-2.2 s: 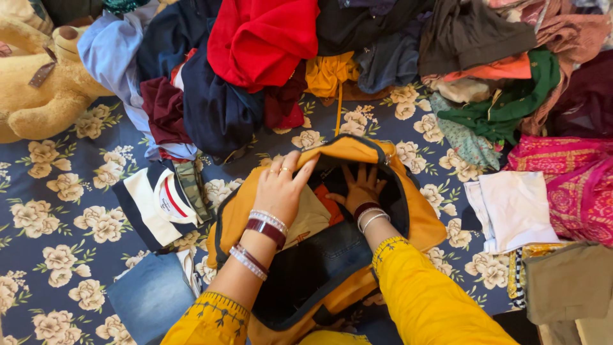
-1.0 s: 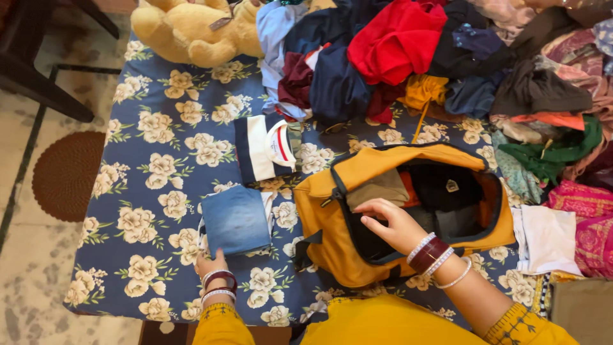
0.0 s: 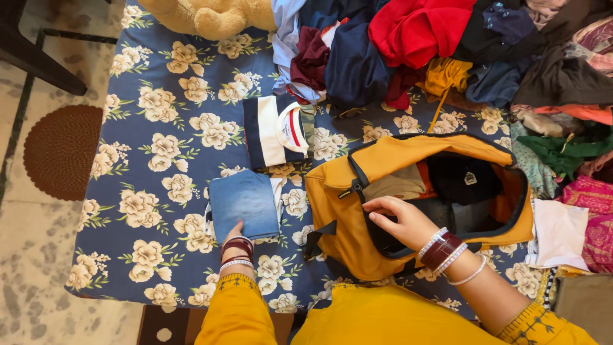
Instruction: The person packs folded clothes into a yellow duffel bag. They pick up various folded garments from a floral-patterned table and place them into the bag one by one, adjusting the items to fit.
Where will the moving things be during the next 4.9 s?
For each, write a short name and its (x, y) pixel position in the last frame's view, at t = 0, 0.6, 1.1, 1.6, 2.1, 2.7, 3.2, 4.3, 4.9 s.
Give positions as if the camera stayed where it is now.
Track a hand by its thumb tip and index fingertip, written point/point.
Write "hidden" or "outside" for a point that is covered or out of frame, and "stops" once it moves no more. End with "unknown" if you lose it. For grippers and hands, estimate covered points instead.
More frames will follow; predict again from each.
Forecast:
folded blue jeans: (243, 206) (235, 203) (432, 248) (561, 238) (441, 210) (461, 217) (453, 218) (428, 237) (428, 237)
left hand: (236, 218)/(240, 222) (228, 201)/(221, 200) (359, 239)/(347, 203) (477, 228)/(476, 197) (409, 218)/(398, 202) (417, 231)/(431, 204) (427, 236)/(442, 215) (387, 233)/(409, 204) (272, 224)/(264, 224)
right hand: (372, 217)/(367, 208) (393, 219)/(386, 209) (479, 253)/(495, 186) (530, 223)/(511, 170) (444, 207)/(442, 199) (457, 211)/(455, 197) (446, 198)/(430, 183) (462, 233)/(456, 193) (435, 202)/(429, 198)

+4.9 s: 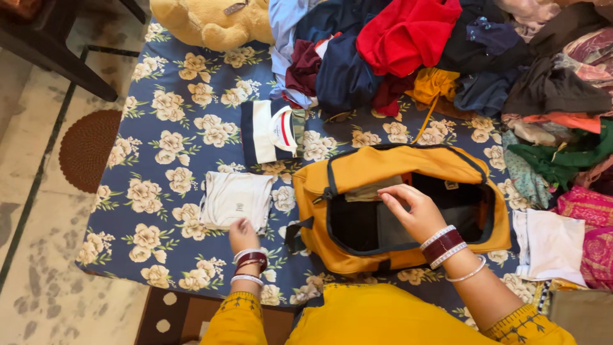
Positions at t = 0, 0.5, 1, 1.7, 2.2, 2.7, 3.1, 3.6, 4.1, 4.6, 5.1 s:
yellow duffel bag: (400, 208) (400, 208) (400, 208) (400, 208) (400, 208) (400, 208) (400, 208) (400, 208) (400, 208) (419, 207) (415, 200)
stack of folded white vests: (238, 200) (238, 200) (234, 209) (194, 158) (164, 96) (175, 92) stops
folded navy and white shirt: (268, 132) (268, 132) (268, 132) (268, 132) (268, 132) (261, 138) (251, 135) (433, 211) (481, 247) (385, 206) (351, 202)
left hand: (248, 218)/(242, 218) (221, 223)/(227, 233) (221, 208)/(203, 217) (195, 160)/(186, 164) (169, 123)/(170, 128) (256, 155)/(248, 160) (262, 139)/(255, 138) (381, 206)/(389, 186) (369, 238)/(361, 227) (327, 212)/(324, 170) (326, 219)/(324, 173)
right hand: (385, 198)/(382, 194) (355, 205)/(352, 200) (318, 191)/(316, 188) (289, 175)/(287, 174) (291, 150)/(289, 149) (296, 152)/(294, 151) (335, 178)/(330, 176) (507, 211)/(444, 189) (488, 243)/(478, 234) (386, 197)/(378, 194) (351, 197)/(348, 184)

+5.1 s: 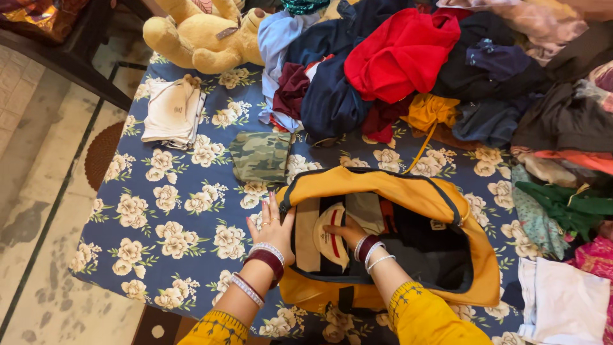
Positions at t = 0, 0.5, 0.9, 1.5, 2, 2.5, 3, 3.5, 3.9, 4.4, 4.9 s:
yellow duffel bag: (385, 240) (385, 239) (384, 239) (376, 235) (380, 242) (380, 242) (380, 242) (380, 242) (380, 252) (369, 245) (371, 243)
folded navy and white shirt: (323, 236) (323, 235) (323, 221) (307, 232) (325, 237) stops
folded camouflage garment: (261, 157) (261, 157) (261, 157) (261, 157) (265, 165) (262, 161) (282, 203) (440, 281) (448, 253) (439, 280) (466, 261)
left hand: (288, 254)/(291, 205) (290, 257)/(291, 210) (289, 246)/(289, 204) (283, 233)/(291, 217) (257, 181)/(261, 187) (254, 166)/(256, 165) (261, 236)/(267, 210) (379, 317)/(371, 282) (374, 314)/(376, 275) (379, 309)/(385, 310) (390, 305)/(385, 296)
right hand: (327, 229)/(327, 215) (328, 221)/(337, 209) (290, 256)/(288, 213) (295, 246)/(300, 213) (333, 243)/(330, 239) (320, 246)/(320, 239) (316, 273)/(330, 231) (463, 307)/(469, 286) (475, 275)/(474, 247) (436, 264)/(422, 257) (417, 260)/(411, 247)

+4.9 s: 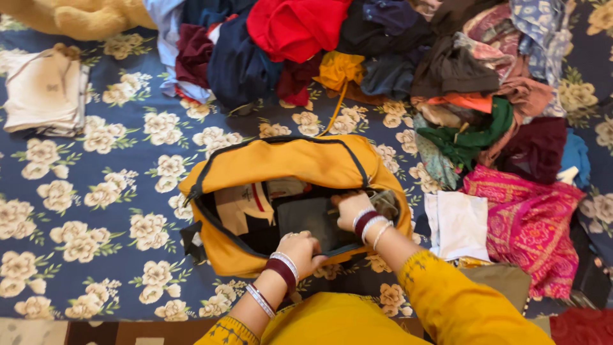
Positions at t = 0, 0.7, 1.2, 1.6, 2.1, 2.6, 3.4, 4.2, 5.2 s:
yellow duffel bag: (295, 205) (297, 196) (315, 190) (319, 191) (337, 192) (327, 207) stops
folded camouflage garment: (381, 206) (376, 212) (368, 218) (340, 213) (341, 231) (349, 219) hidden (356, 206) (356, 206)
folded olive garment: (503, 284) (503, 284) (503, 284) (503, 284) (503, 284) (503, 284) (468, 289) (476, 294) (544, 297)
left hand: (320, 259)/(316, 251) (369, 210)/(364, 197) (370, 202)/(369, 191) (353, 236)/(366, 222) (346, 238)/(355, 222) (342, 222)/(346, 197) (384, 221)/(390, 216) (369, 213)/(373, 210) (285, 193)/(295, 184)
right hand: (342, 214)/(336, 204) (405, 206)/(423, 179) (410, 205)/(416, 198) (392, 204)/(396, 204) (390, 217)/(402, 223) (415, 235)/(413, 239) (448, 304)/(441, 295) (463, 304)/(437, 294) (541, 305)/(542, 304)

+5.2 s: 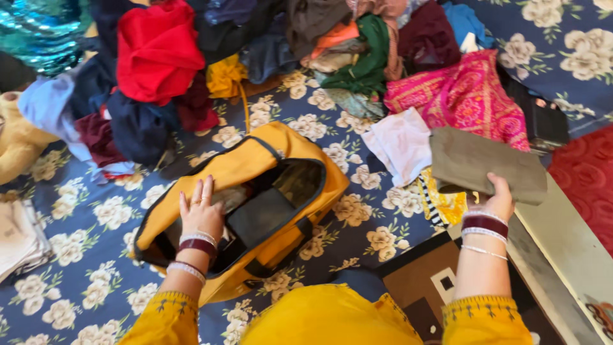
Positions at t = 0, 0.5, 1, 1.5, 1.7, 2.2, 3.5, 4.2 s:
yellow duffel bag: (239, 211) (221, 222) (211, 215) (205, 214) (211, 217) stops
folded olive garment: (487, 167) (279, 221) (214, 200) (197, 201) (201, 204) stops
folded yellow patterned garment: (444, 199) (444, 199) (444, 199) (444, 199) (444, 199) (444, 199) (429, 199) (424, 207)
left hand: (216, 211)/(222, 198) (172, 187)/(192, 163) (158, 188)/(180, 158) (165, 204)/(178, 172) (165, 210)/(176, 184) (184, 207)/(186, 174) (286, 207)/(298, 185) (297, 196)/(309, 176)
right hand: (493, 175)/(497, 173) (322, 212)/(319, 199) (246, 213)/(252, 209) (216, 241)/(231, 194) (211, 241)/(227, 197) (253, 220)/(258, 201) (383, 219)/(409, 192) (443, 198)/(461, 189)

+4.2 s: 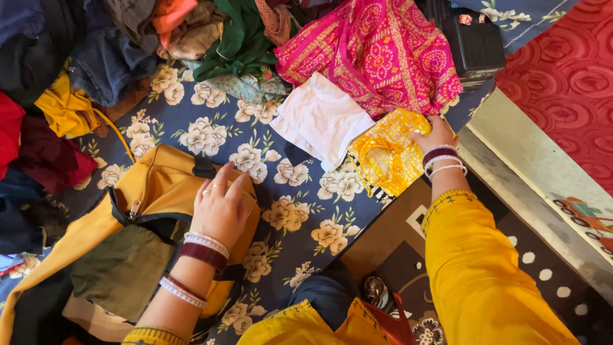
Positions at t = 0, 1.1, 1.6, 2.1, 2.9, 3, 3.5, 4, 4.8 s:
yellow duffel bag: (134, 254) (134, 254) (134, 254) (154, 261) (156, 259) (160, 259) (206, 235) stops
folded yellow patterned garment: (395, 150) (282, 197) (169, 280) (208, 284) (203, 273) (196, 277) (187, 272) (184, 280) (194, 281)
left hand: (239, 201)/(245, 172) (126, 279)/(118, 265) (159, 324)/(140, 313) (156, 343)/outside (141, 344)/outside (141, 343)/outside (156, 288)/(152, 274) (155, 289)/(145, 278) (163, 283)/(148, 275)
right hand: (413, 134)/(429, 118) (284, 213)/(287, 192) (179, 294)/(151, 278) (184, 288)/(181, 284) (156, 251)/(157, 234) (149, 255)/(151, 237) (202, 274)/(215, 251) (203, 296)/(209, 289) (220, 306)/(229, 299)

